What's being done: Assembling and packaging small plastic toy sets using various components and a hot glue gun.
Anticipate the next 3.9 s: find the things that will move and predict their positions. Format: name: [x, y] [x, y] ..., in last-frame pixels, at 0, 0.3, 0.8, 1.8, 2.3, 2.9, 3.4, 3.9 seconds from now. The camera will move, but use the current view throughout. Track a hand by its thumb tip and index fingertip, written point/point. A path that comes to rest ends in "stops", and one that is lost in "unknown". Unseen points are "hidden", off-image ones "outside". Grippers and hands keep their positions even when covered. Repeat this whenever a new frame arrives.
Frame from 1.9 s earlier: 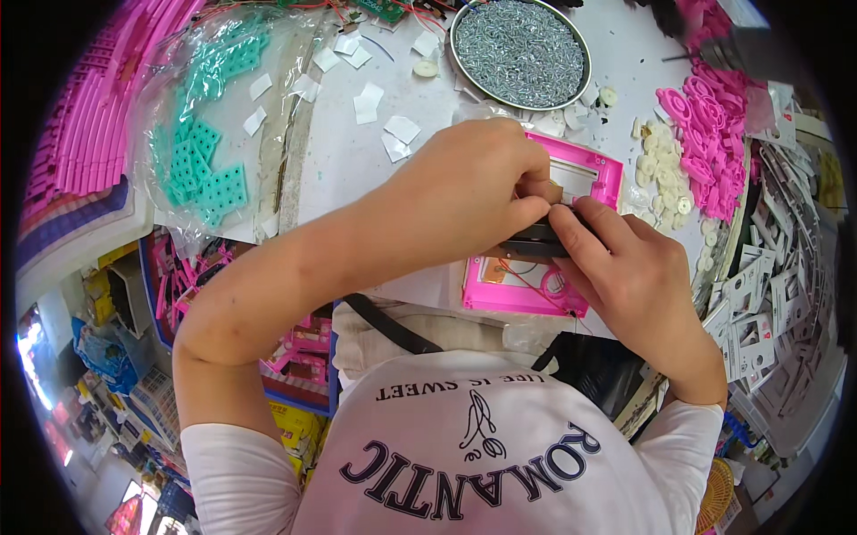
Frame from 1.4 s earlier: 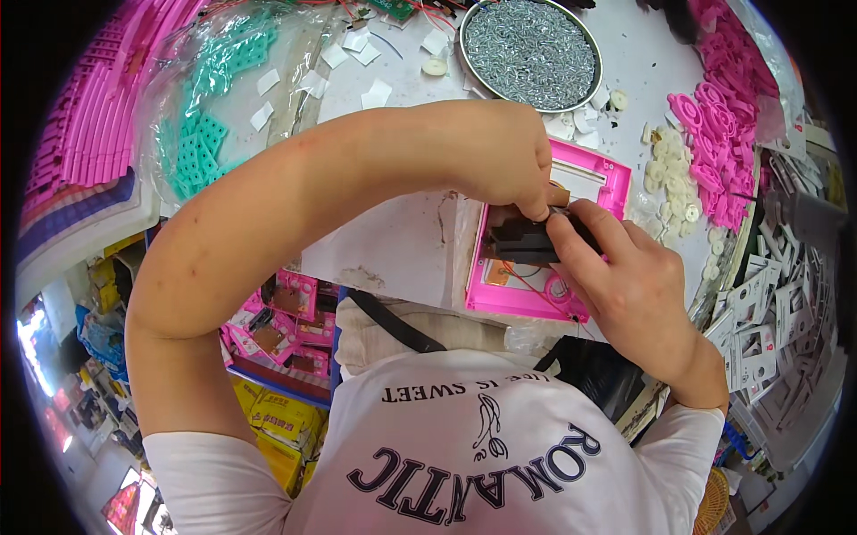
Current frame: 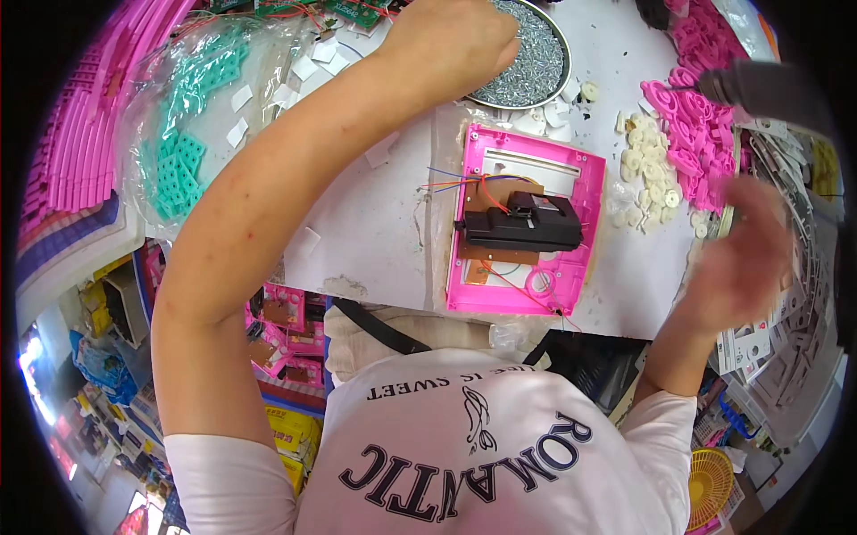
black plastic mechanism: [522, 225] [522, 225] [550, 226] [536, 221] [538, 222] [520, 221] [517, 220] [525, 206]
gray electric screwdriver: [770, 91] [781, 141] [772, 312] [756, 278] [758, 275] [722, 257] [706, 283] [782, 134]
left hand: [499, 49]/[479, 42] [529, 128]/[522, 116] [518, 230]/[534, 222] [504, 200]/[486, 187] [502, 219]/[497, 177] [495, 249]/[503, 204] [496, 253]/[501, 212] [507, 235]/[481, 162]

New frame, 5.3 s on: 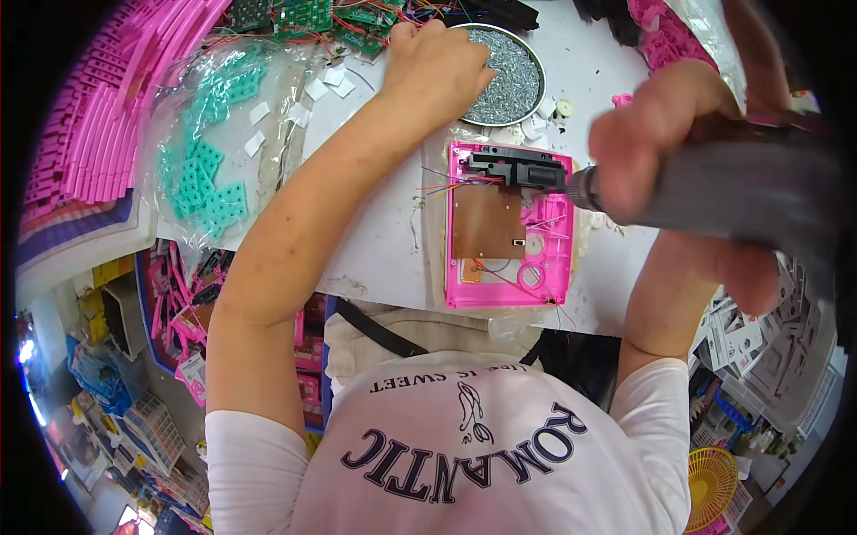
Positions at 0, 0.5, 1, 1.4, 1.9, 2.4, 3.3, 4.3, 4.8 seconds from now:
black plastic mechanism: [516, 169] [516, 169] [516, 169] [558, 164] [549, 168] hidden hidden hidden hidden
gray electric screwdriver: [723, 187] [745, 238] [742, 261] [711, 153] [723, 83] stops
small pink plastic knob: hidden hidden hidden hidden hidden [642, 181] [530, 243] [537, 239] [529, 239]
left hand: [486, 74]/[475, 69] [524, 211]/[533, 202] [532, 226]/[544, 211] [522, 188]/[532, 172] [479, 182]/[521, 131] [269, 330]/[263, 283] [509, 300]/[532, 256] unknown

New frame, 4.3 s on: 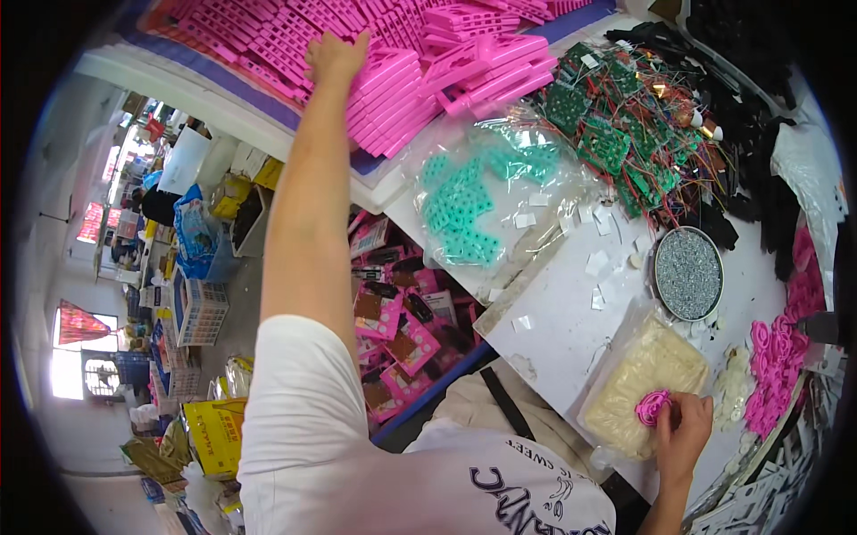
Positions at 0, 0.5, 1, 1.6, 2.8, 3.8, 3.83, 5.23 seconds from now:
pink toy panel with keypad holes: hidden [347, 24] [645, 380] [638, 387] [659, 373] [657, 368] [656, 369] [648, 359]
silver printed faceplate: hidden hidden hidden hidden [694, 412] [641, 367] [640, 367] [633, 367]
left hand: [357, 36]/[329, 37] [328, 22]/[316, 18] [559, 411]/[581, 417] [607, 363]/[608, 291] [635, 337]/[652, 335] [603, 388]/[605, 291] stops
right hand: [668, 407]/[673, 401] [664, 408]/[669, 403] [668, 435]/[665, 367] [649, 450]/[669, 397] [605, 440]/[625, 420] [667, 397]/[693, 362] [669, 398]/[693, 362] [669, 385]/[683, 350]

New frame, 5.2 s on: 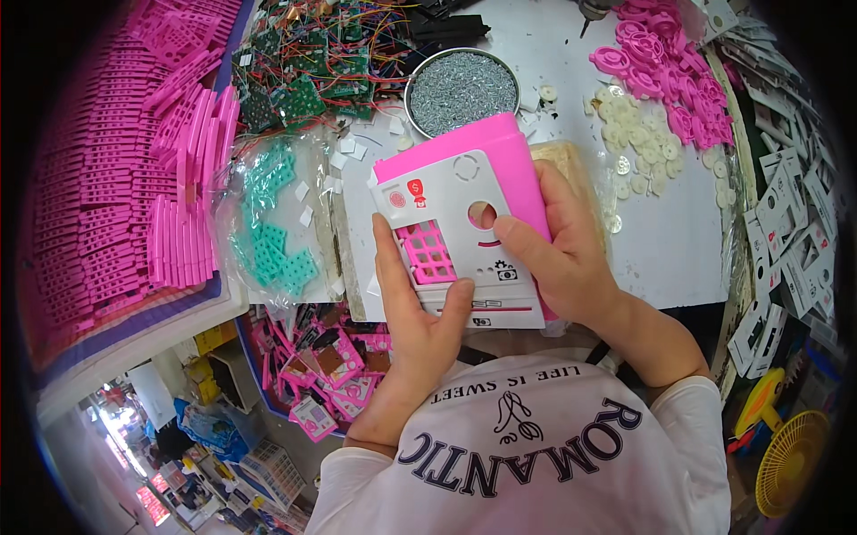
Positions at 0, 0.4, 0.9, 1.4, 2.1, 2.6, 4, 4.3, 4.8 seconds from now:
pink toy panel with keypad holes: [466, 218] [429, 191] [425, 216] [455, 195] [526, 238] [521, 228] [510, 225] stops
silver printed faceplate: [458, 241] [416, 202] [427, 227] [453, 201] [513, 197] [511, 185] stops
left hand: [462, 279]/[373, 218] [410, 244]/[335, 206] [317, 198]/[353, 195] [387, 232]/[409, 238] [488, 324]/[519, 297] [487, 318]/[511, 281] [516, 316]/[537, 255] [519, 315]/[538, 259] [465, 106]/[451, 104]
right hand: [499, 224]/[487, 174] [496, 286]/[475, 227] [516, 299]/[495, 246] [548, 276]/[533, 230] [578, 248]/[551, 182] [571, 243]/[550, 179] [560, 231]/[558, 225] [558, 228]/[564, 220] [638, 76]/[643, 51]

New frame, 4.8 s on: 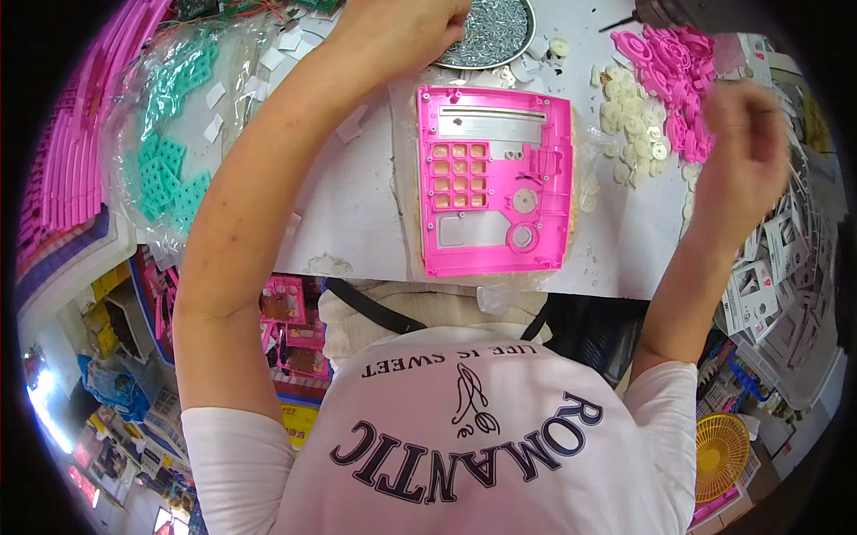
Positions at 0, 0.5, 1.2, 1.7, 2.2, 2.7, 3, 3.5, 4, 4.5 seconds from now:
gray electric screwdriver: [696, 12] [709, 85] [741, 296] [693, 273] [798, 241] [785, 212] [777, 168] hidden hidden hidden
clear bag of teal keypads: [174, 140] [174, 140] [174, 140] [174, 140] [174, 147] [172, 146] [179, 147] [207, 114] [161, 141] [161, 141]
teal rubber keypad: hidden hidden hidden hidden hidden hidden hidden hidden [338, 136] [334, 153]
left hand: [455, 29]/[436, 22] [487, 41]/[473, 35] [521, 227]/[526, 210] [510, 223]/[508, 200] [208, 100]/[200, 84] [216, 106]/[205, 91] [106, 196]/[106, 190] [88, 132]/[102, 125] [298, 142]/[277, 107] [313, 170]/[305, 150]

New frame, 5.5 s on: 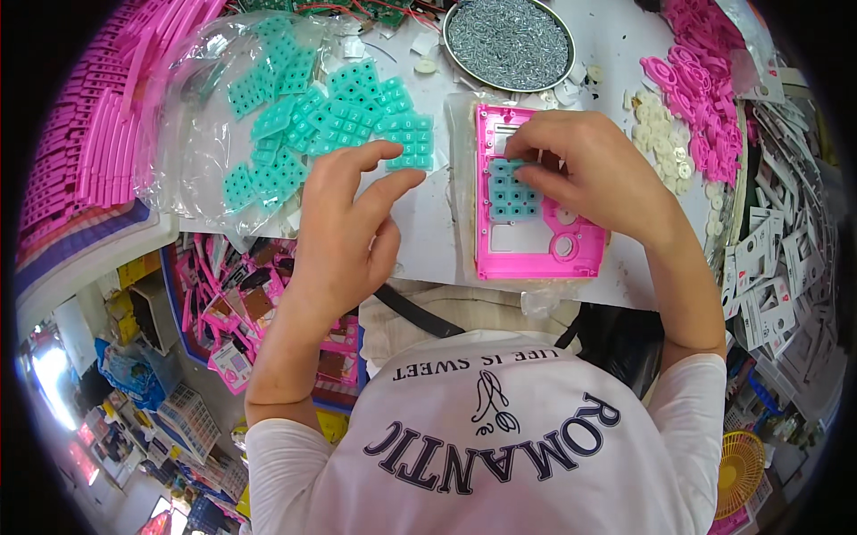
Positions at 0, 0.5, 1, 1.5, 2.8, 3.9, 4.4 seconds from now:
brown circuit board with wires: hidden hidden hidden hidden [588, 175] [433, 128] [480, 190]
left hand: [373, 209]/[414, 169] [382, 206]/[408, 176] [327, 2]/outside outside [369, 89]/[391, 55] [382, 158]/[438, 100] [449, 229]/[473, 176]
right hand: [526, 173]/[525, 155] [528, 223]/[520, 159] [499, 292]/[496, 190] [499, 282]/[501, 189] [618, 130]/[582, 170] [513, 158]/[499, 135] [575, 177]/[532, 171]

